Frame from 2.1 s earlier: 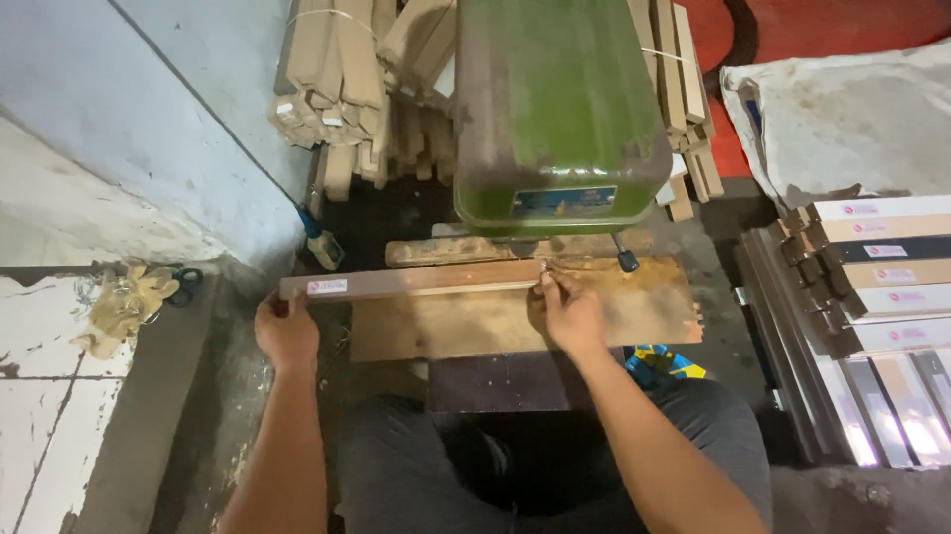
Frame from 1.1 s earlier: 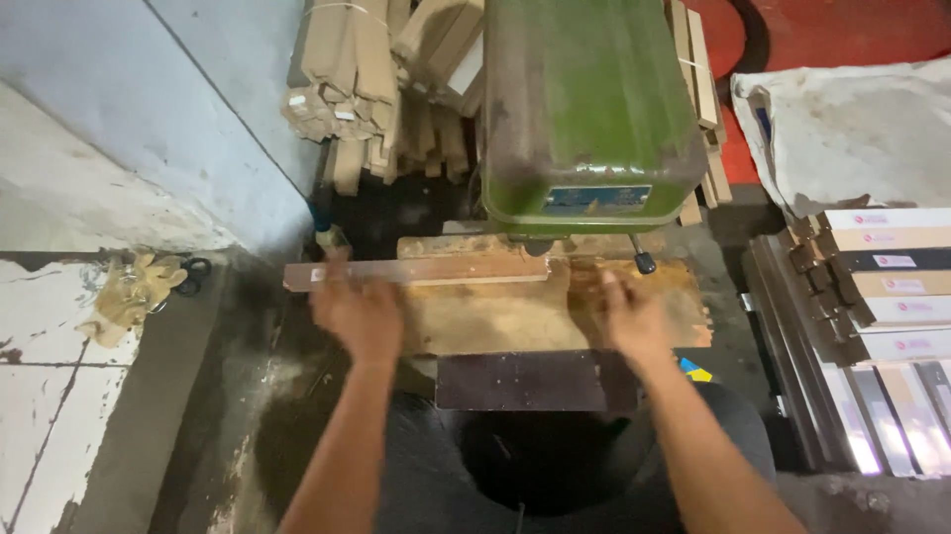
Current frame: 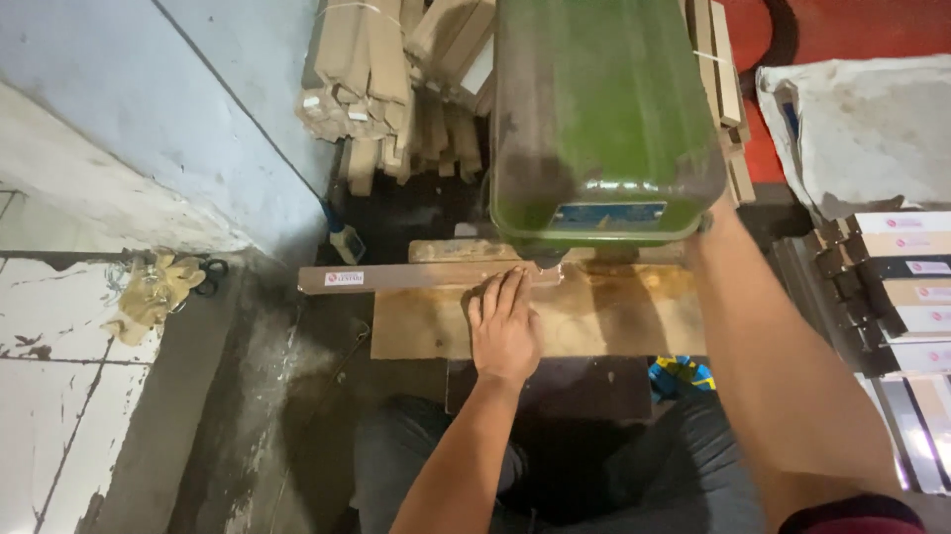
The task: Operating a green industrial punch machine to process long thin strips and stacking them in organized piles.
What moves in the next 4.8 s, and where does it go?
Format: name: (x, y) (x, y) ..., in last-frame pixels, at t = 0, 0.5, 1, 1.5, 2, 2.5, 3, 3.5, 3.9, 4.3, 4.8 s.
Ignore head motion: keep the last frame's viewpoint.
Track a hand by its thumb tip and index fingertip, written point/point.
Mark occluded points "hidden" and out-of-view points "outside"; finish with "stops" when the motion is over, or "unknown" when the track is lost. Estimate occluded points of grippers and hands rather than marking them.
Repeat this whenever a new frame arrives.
pair of tan wrapped strips: (431, 276) (428, 277) (428, 276) (429, 276) (432, 276) (431, 278) (430, 276) (435, 278) (595, 296) (625, 277) (616, 275)
machine lever with black knobs: (701, 223) (718, 191) (686, 242) (691, 236) (724, 146) (668, 247) (654, 266) stops
left hand: (528, 313)/(527, 277) (526, 309)/(527, 275) (531, 310)/(531, 274) (533, 310)/(531, 275) (535, 313)/(532, 273) (531, 313)/(531, 276) (481, 294)/(477, 261) (327, 283)/(305, 288) (484, 312)/(465, 288) (519, 285)/(508, 263) (517, 285)/(510, 264)
right hand: (650, 116)/(632, 111) (723, 202)/(715, 157) (696, 268)/(687, 242) (697, 245)/(694, 232) (714, 134)/(710, 133) (655, 225)/(649, 218) (643, 294)/(633, 295) (560, 282)/(561, 285) (735, 287)/(734, 289) (768, 278)/(768, 279) (733, 268)/(731, 261)

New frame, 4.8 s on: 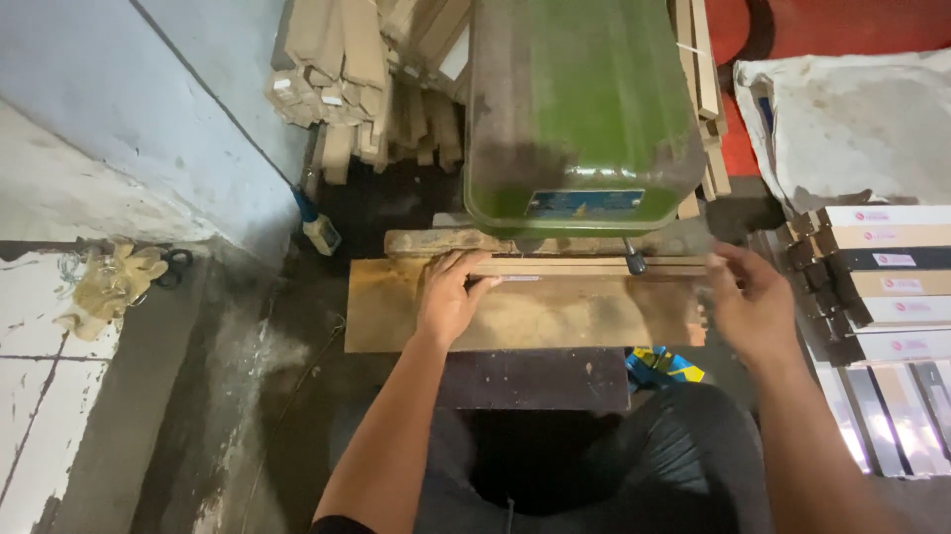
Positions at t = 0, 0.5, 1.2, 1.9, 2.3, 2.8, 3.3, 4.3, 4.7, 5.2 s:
pair of tan wrapped strips: (597, 268) (606, 270) (603, 268) (608, 259) (608, 260) (611, 262) (606, 260) (430, 272) stops
machine lever with black knobs: (635, 261) (641, 252) (636, 260) (638, 262) (621, 258) (648, 244) (635, 260) stops
left hand: (497, 279)/(490, 258) (492, 281)/(488, 258) (490, 282)/(488, 256) (492, 273)/(482, 263) (487, 273)/(483, 262) (491, 273)/(482, 264) (484, 273)/(486, 259) (448, 283)/(442, 253) (515, 282)/(502, 257) (515, 280)/(503, 257)
right hand: (712, 263)/(710, 256) (627, 248)/(632, 263) (635, 291)/(626, 290) (628, 293)/(622, 281) (626, 261)/(629, 292) (639, 254)/(626, 250) (733, 282)/(725, 246) (544, 286)/(559, 259) (548, 284)/(567, 256) (578, 284)/(584, 260)

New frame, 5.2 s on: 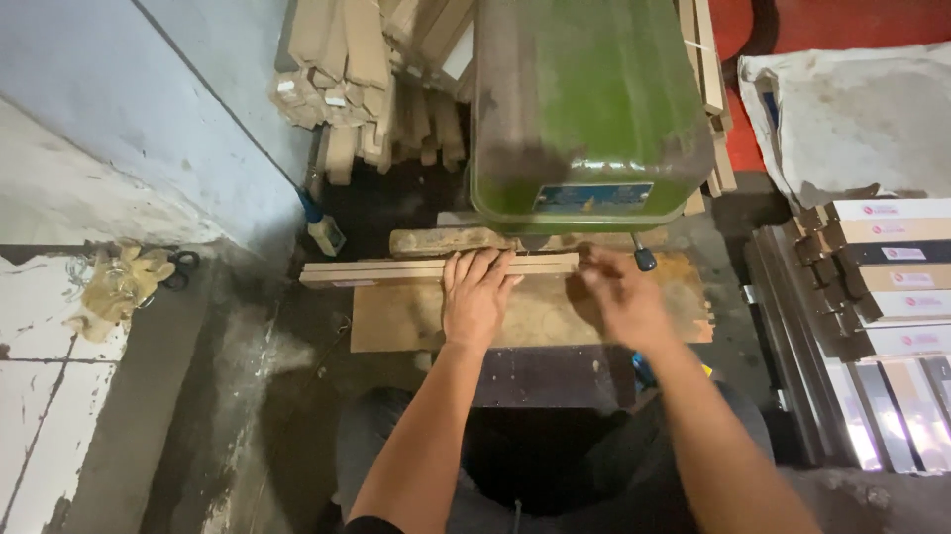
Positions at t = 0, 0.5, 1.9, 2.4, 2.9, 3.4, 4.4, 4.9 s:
pair of tan wrapped strips: (440, 270) (439, 271) (440, 262) (440, 262) (431, 273) (568, 410) outside outside
left hand: (520, 278)/(508, 255) (521, 277)/(510, 255) (516, 272)/(512, 254) (518, 271)/(516, 247) (436, 308)/(446, 273) (607, 461)/(615, 440) outside outside
right hand: (583, 281)/(589, 257) (617, 244)/(627, 259) (626, 240)/(641, 264) (666, 281)/(639, 276) (787, 456)/(762, 436) outside outside outside

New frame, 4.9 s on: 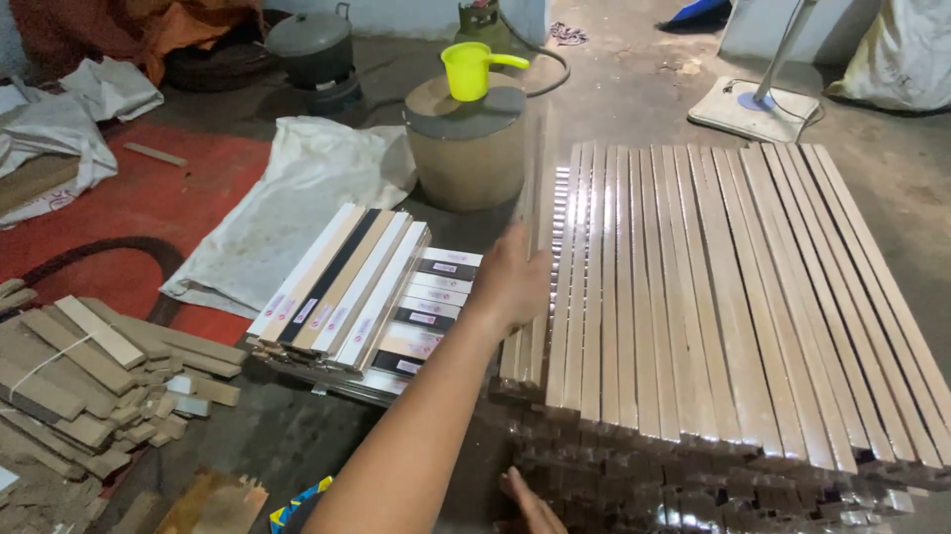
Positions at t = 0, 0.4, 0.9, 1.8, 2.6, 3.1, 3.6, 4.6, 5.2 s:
pair of tan wrapped strips: (529, 252) (549, 256) (550, 270) (550, 270) hidden hidden hidden hidden hidden
white strip with pink label: (395, 294) (395, 294) (395, 294) (395, 287) (391, 284) (395, 283) (396, 284) (275, 495) outside
left hand: (541, 253)/(522, 221) (554, 248)/(529, 223) (524, 253)/(507, 229) (322, 452)/(334, 439) (319, 448)/(330, 434) (321, 445)/(333, 434) (314, 435)/(321, 428) outside outside
right hand: (499, 514)/(508, 471) (475, 506)/(479, 481) outside/(454, 483) (336, 362)/(346, 355) (332, 363)/(342, 364) (337, 358)/(340, 370) (336, 351)/(352, 356) (300, 395)/(325, 373) (153, 530)/(170, 516)

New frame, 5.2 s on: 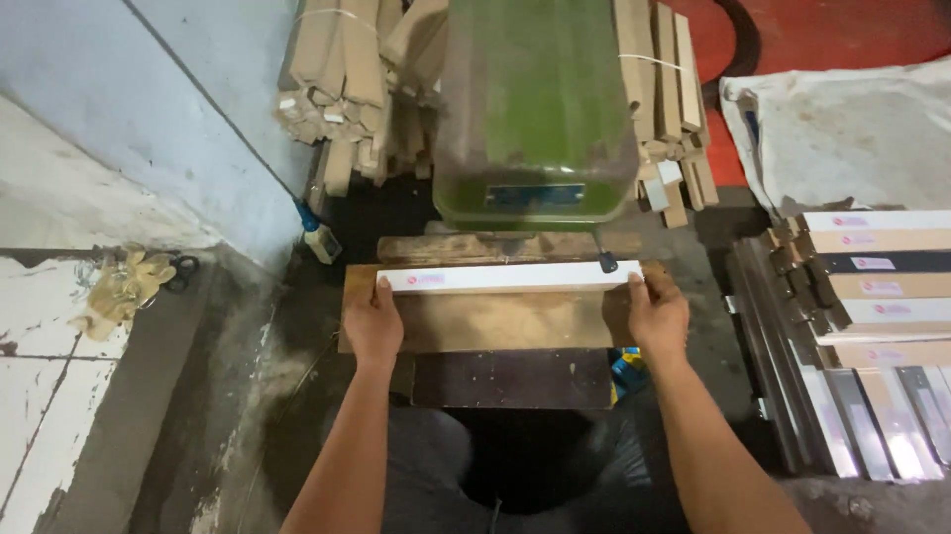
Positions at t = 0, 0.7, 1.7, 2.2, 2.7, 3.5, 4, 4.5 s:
machine lever with black knobs: (606, 258) (606, 258) (606, 258) (606, 258) (616, 254) (649, 199) (624, 234) (636, 222)
left hand: (381, 281)/(382, 289) (384, 265)/(379, 263) (389, 266)/(370, 259) (490, 287)/(482, 262) (481, 288)/(482, 260) (483, 294)/(482, 262) (487, 294)/(490, 263) (489, 296)/(490, 265)
right hand: (633, 273)/(636, 273) (645, 267)/(640, 267) (646, 266)/(647, 266) (639, 247)/(618, 254) (570, 184)/(565, 201) (640, 201)/(632, 159) (627, 255)/(621, 235) (630, 229)/(634, 217)

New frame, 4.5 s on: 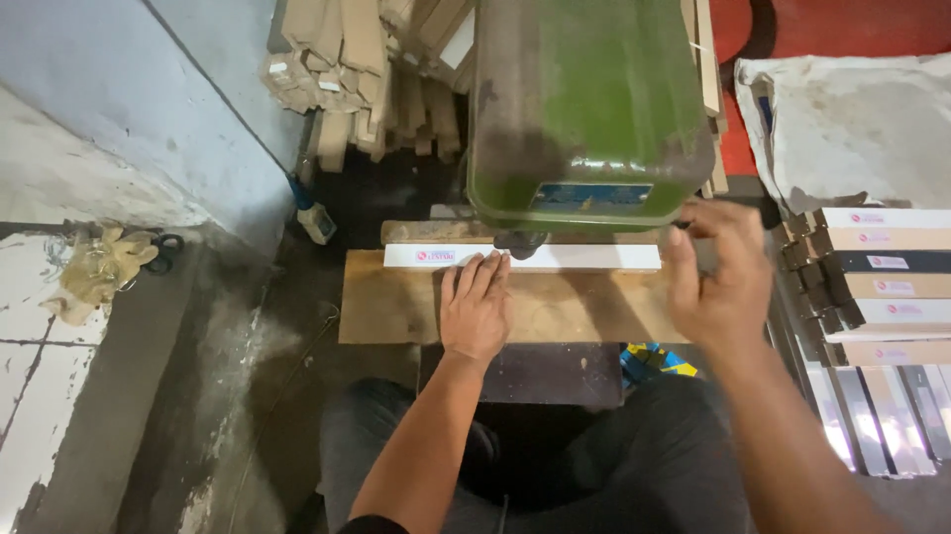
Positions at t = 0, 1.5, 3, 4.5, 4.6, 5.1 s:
white strip with pink label: (522, 257) (525, 255) (584, 260) stops
machine lever with black knobs: (679, 223) (637, 255) (637, 255) (691, 197) (671, 226) (666, 232)
left hand: (503, 290)/(506, 258) (404, 260)/(388, 258) (450, 258)/(442, 246) (505, 290)/(505, 257) stops
right hand: (677, 232)/(681, 219) (653, 266)/(657, 266) (721, 265)/(737, 255) (694, 222)/(693, 184) (677, 250)/(678, 218) (674, 259)/(670, 229)

